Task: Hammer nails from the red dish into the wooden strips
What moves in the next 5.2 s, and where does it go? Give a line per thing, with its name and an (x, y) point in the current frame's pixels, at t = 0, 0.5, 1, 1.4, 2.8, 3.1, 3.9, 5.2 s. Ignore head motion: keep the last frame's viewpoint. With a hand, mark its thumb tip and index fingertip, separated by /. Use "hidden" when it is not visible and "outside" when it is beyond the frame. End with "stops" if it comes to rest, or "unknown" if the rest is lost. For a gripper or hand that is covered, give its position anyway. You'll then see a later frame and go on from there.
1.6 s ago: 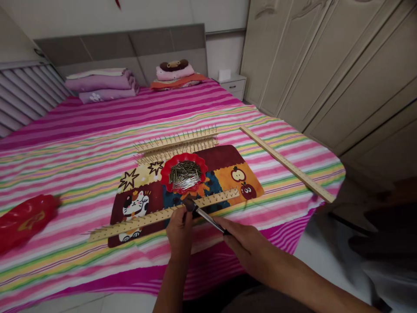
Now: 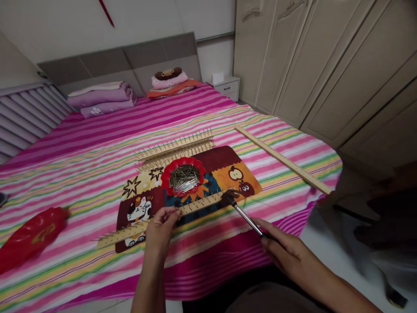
claw hammer with steel shaft and black grip: (249, 221) (249, 222) (243, 223) (209, 221) (249, 216) (248, 218) (243, 225) (194, 223)
thin steel nail: hidden hidden hidden hidden hidden (168, 188) (177, 213) (180, 213)
left hand: (180, 209)/(178, 210) (183, 211)/(181, 212) (185, 212)/(184, 212) (185, 213)/(186, 213) (171, 185)/(172, 188) (169, 189)/(167, 192) (177, 214)/(176, 214) (179, 217)/(181, 216)
right hand: (259, 238)/(247, 219) (260, 238)/(247, 220) (252, 239)/(238, 220) (223, 233)/(205, 217) (258, 230)/(246, 213) (257, 233)/(245, 216) (252, 241)/(240, 221) (207, 236)/(188, 219)

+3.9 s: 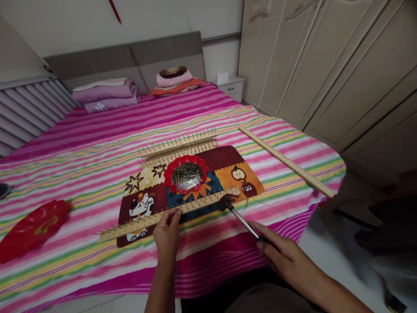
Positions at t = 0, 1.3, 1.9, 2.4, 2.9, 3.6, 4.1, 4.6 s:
claw hammer with steel shaft and black grip: (246, 224) (198, 220) (240, 221) (250, 218) (251, 219) (249, 226) (249, 232) (246, 235)
thin steel nail: hidden hidden hidden hidden hidden (171, 184) (175, 218) (170, 221)
left hand: (179, 210)/(178, 211) (181, 214)/(183, 213) (174, 212)/(174, 209) (172, 179)/(168, 176) (172, 188)/(172, 183) (170, 185)/(170, 190) (175, 221)/(174, 219) (171, 222)/(169, 218)
right hand: (255, 240)/(243, 220) (211, 233)/(192, 215) (250, 234)/(237, 215) (259, 232)/(247, 212) (259, 232)/(249, 212) (257, 240)/(246, 221) (258, 249)/(245, 225) (256, 252)/(243, 229)

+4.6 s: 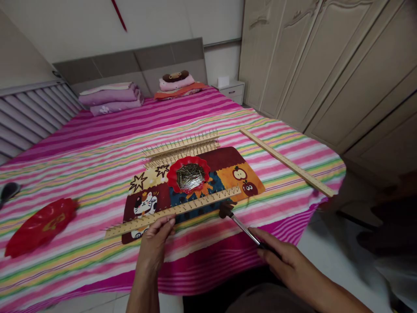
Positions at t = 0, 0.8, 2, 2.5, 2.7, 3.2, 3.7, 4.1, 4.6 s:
claw hammer with steel shaft and black grip: (247, 231) (245, 230) (221, 223) (249, 247) (251, 252) (249, 256) (248, 254) (263, 241) (266, 241)
wooden strip partly studded with nails: (175, 210) (175, 210) (175, 210) (186, 207) (190, 206) (198, 204) (209, 200) stops
thin steel nail: (174, 218) (178, 209) (175, 213) hidden hidden hidden hidden hidden hidden
left hand: (174, 219)/(172, 216) (177, 210)/(177, 208) (177, 215)/(175, 212) unknown
right hand: (257, 247)/(244, 226) (255, 246)/(241, 224) (234, 239)/(221, 219) (267, 268)/(247, 246) (269, 274)/(247, 251) (268, 276)/(245, 256) (263, 273)/(244, 250) (272, 254)/(260, 236) (274, 247)/(263, 235)

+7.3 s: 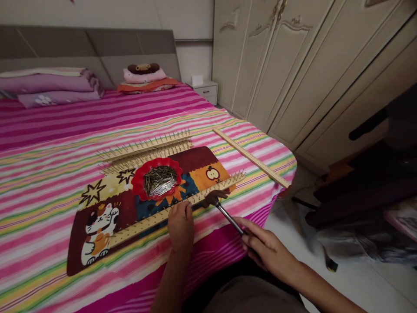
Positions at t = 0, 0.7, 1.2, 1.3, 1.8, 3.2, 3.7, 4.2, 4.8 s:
claw hammer with steel shaft and black grip: (234, 223) (224, 216) (237, 213) (237, 213) (237, 216) (236, 224) (235, 224) (212, 215) (226, 217)
thin steel nail: hidden hidden hidden hidden (158, 185) (179, 206) (182, 204) (184, 204) hidden
left hand: (188, 205)/(191, 204) (189, 206)/(193, 206) (161, 188)/(164, 190) (163, 189)/(165, 190) (156, 185)/(157, 189) (180, 207)/(178, 206) (182, 206)/(182, 205) (184, 208)/(186, 206) (176, 204)/(177, 201)
right hand: (241, 237)/(229, 221) (232, 230)/(220, 211) (243, 229)/(234, 214) (243, 229)/(234, 214) (242, 230)/(234, 215) (242, 239)/(233, 220) (241, 240)/(231, 221) (222, 228)/(208, 211) (235, 231)/(224, 214)

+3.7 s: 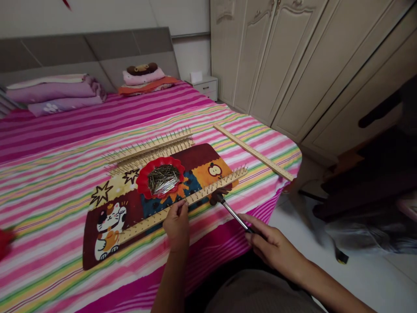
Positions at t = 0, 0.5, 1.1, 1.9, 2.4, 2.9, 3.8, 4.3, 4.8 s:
claw hammer with steel shaft and black grip: (238, 218) (214, 211) (229, 212) (236, 212) (236, 214) (236, 215) (235, 220) (229, 222) (202, 217)
thin steel nail: hidden hidden hidden (165, 183) (169, 206) (177, 212) (180, 204) (181, 205) (180, 207)
left hand: (186, 203)/(186, 202) (187, 205)/(190, 203) (179, 201)/(181, 199) (163, 185)/(165, 188) (170, 206)/(167, 204) (178, 212)/(175, 211) (180, 205)/(179, 203) (182, 207)/(183, 205) (182, 209)/(184, 206)
right hand: (244, 233)/(234, 216) (224, 223)/(210, 206) (238, 225)/(226, 209) (243, 226)/(233, 211) (243, 229)/(232, 213) (244, 230)/(234, 214) (241, 235)/(232, 217) (237, 236)/(225, 218) (215, 229)/(199, 213)

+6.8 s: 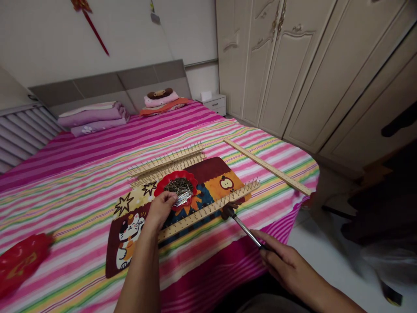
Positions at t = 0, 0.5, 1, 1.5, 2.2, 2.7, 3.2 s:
claw hammer with steel shaft and black grip: (249, 233) (246, 236) (248, 238) (236, 237) (221, 236) (244, 236) (244, 237)
thin steel nail: (177, 195) (184, 228) (187, 218) (191, 219) (192, 219) hidden hidden
left hand: (178, 196)/(176, 198) (182, 231)/(181, 225) (186, 220)/(185, 216) (190, 221)/(190, 219) (191, 224)/(193, 220) (179, 201)/(180, 201) (178, 198)/(178, 201)
right hand: (256, 249)/(245, 231) (254, 254)/(244, 234) (254, 255)/(244, 235) (246, 252)/(232, 233) (232, 251)/(217, 231) (254, 252)/(241, 234) (253, 252)/(240, 235)

